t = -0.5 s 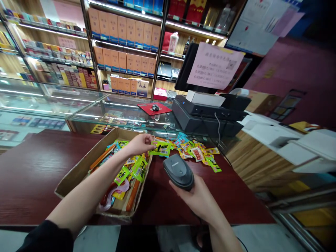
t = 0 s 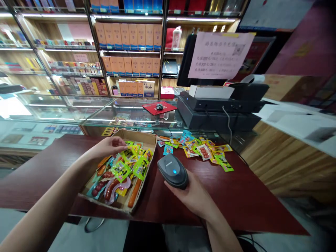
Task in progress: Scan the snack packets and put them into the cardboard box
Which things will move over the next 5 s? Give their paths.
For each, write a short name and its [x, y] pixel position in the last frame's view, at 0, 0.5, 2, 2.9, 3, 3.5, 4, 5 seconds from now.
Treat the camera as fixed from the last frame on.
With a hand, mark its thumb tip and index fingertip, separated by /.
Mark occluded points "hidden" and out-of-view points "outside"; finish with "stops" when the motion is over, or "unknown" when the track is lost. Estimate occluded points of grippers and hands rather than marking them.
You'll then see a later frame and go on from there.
gray handheld barcode scanner: [173, 172] [233, 181] [179, 169] [174, 168] [173, 168] [190, 170] [239, 185] [188, 176]
green snack packet: [132, 150] [145, 144] hidden hidden hidden hidden hidden hidden
red and yellow snack packet: [205, 152] [205, 152] [159, 145] [159, 145] [158, 146] [139, 151] [132, 148] [132, 148]
green snack packet: hidden hidden [198, 160] [198, 160] [198, 160] [198, 160] [198, 160] [167, 148]
left hand: [129, 148]/[125, 147] [197, 155]/[192, 152] [161, 147]/[159, 148] [158, 146]/[152, 145] [155, 145]/[149, 145] [154, 146]/[150, 145] [198, 160]/[198, 154] [167, 149]/[166, 144]
right hand: [167, 182]/[166, 171] [227, 187]/[224, 176] [172, 178]/[172, 169] [167, 178]/[167, 167] [165, 179]/[166, 169] [185, 180]/[183, 168] [234, 191]/[231, 181] [182, 185]/[181, 172]

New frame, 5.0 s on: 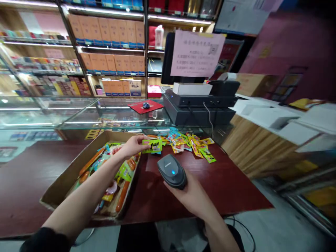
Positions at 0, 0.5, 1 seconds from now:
gray handheld barcode scanner: [172, 172] [163, 167] [162, 170]
green snack packet: [153, 146] [147, 143] [122, 140]
left hand: [152, 147]/[151, 142] [147, 145]/[147, 140] [121, 142]/[121, 139]
right hand: [167, 181]/[166, 168] [156, 177]/[157, 168] [156, 181]/[156, 170]

